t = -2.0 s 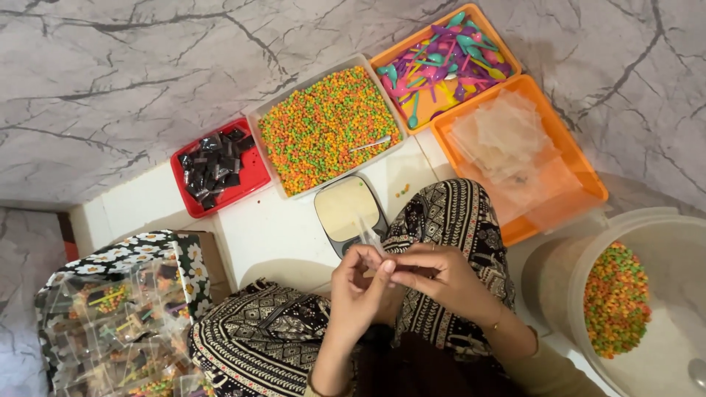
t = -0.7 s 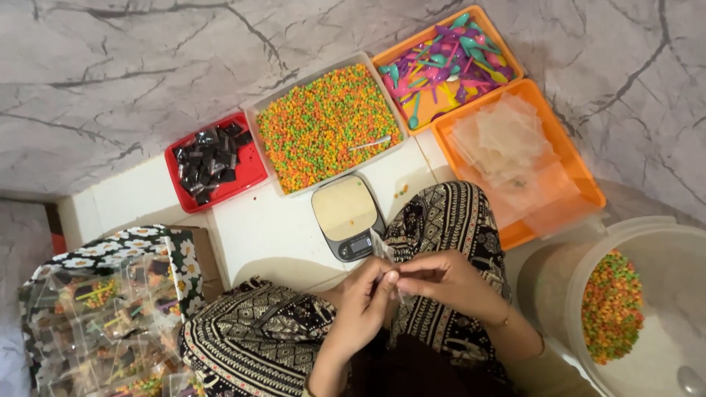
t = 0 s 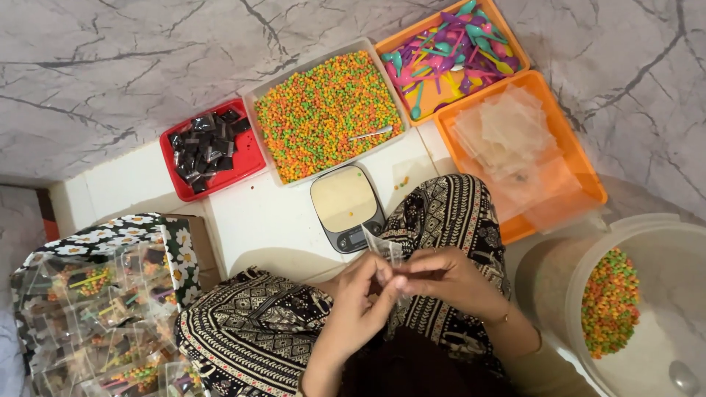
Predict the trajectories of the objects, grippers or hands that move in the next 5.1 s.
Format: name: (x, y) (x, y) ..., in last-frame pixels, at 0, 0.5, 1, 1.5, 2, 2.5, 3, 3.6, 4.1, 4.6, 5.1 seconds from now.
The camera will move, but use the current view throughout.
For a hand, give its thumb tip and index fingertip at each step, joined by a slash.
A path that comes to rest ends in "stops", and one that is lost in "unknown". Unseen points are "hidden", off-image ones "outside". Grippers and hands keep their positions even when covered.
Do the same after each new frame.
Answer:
small clear plastic bag: (386, 254) (385, 262) (384, 256) (381, 240) (387, 243) (401, 221) (389, 143) (388, 144) (385, 167) (383, 182) (332, 175)
teal plastic spoon: (418, 104) (418, 104) (418, 104) (418, 104) (418, 104) (418, 104) (413, 118) (417, 99) (394, 155) (385, 183) (330, 166)
left hand: (403, 280)/(388, 291) (406, 291)/(380, 295) (393, 281)/(385, 293) (387, 275)/(376, 285) (379, 266)/(369, 272) (419, 247)/(411, 195) (410, 156)/(387, 117) (414, 153)/(384, 121) (406, 177)/(378, 140) (405, 190)/(377, 151) (354, 179)/(328, 145)
right hand: (401, 291)/(388, 277) (398, 297)/(387, 281) (394, 302)/(382, 279) (394, 269)/(397, 266) (400, 249)/(400, 255) (416, 216)/(416, 208) (417, 104)/(422, 105) (424, 97)/(438, 72) (401, 146)/(411, 115) (390, 175)/(390, 163) (384, 134)/(380, 126)

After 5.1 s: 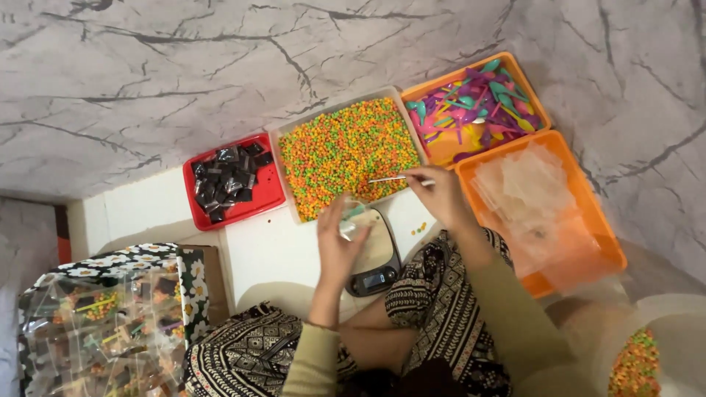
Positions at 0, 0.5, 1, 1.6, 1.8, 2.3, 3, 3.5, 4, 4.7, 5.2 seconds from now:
small clear plastic bag: (353, 221) (297, 185) (304, 194) (298, 197) (303, 184) (326, 176) (309, 179) (316, 180) (303, 175) (294, 180) (307, 172)
teal plastic spoon: (353, 213) (298, 181) (303, 185) (296, 190) (302, 177) (304, 175) (306, 173) (313, 175) (304, 166) hidden hidden
metal spoon: (385, 180) (386, 183) (377, 146) (374, 161) (374, 153) (349, 146) (370, 171) (358, 146) (372, 149) (365, 150) (328, 144)
left hand: (374, 226)/(352, 191) (318, 189)/(294, 170) (328, 195)/(297, 171) (321, 197)/(292, 173) (322, 187)/(300, 161) (340, 186)/(313, 162) (326, 185)/(297, 163) (331, 190)/(300, 164) (315, 170)/(305, 162) (320, 177)/(278, 160) (330, 172)/(291, 153)
right hand: (406, 181)/(403, 173) (401, 176)/(403, 175) (395, 133)/(390, 137) (390, 147)/(384, 150) (398, 136)/(391, 142) (362, 123)/(358, 132) (384, 157)/(377, 163) (381, 122)/(374, 133) (381, 143)/(376, 143) (392, 131)/(383, 141) (335, 129)/(331, 136)

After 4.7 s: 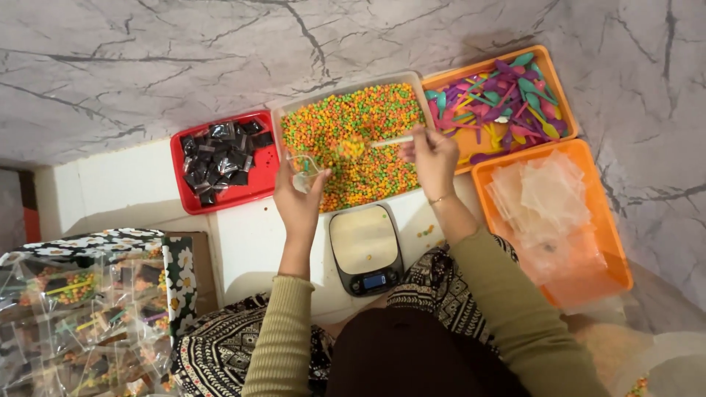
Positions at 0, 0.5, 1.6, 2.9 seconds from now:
small clear plastic bag: (303, 173) (318, 164) (307, 169) (307, 175)
metal spoon: (382, 143) (348, 139) (383, 139) (381, 144)
left hand: (332, 171)/(287, 149) (344, 167)/(301, 142) (334, 167)/(297, 146) (335, 175)/(297, 154)
right hand: (416, 128)/(405, 137) (364, 128)/(357, 135) (425, 118)/(413, 128) (420, 129)/(409, 136)

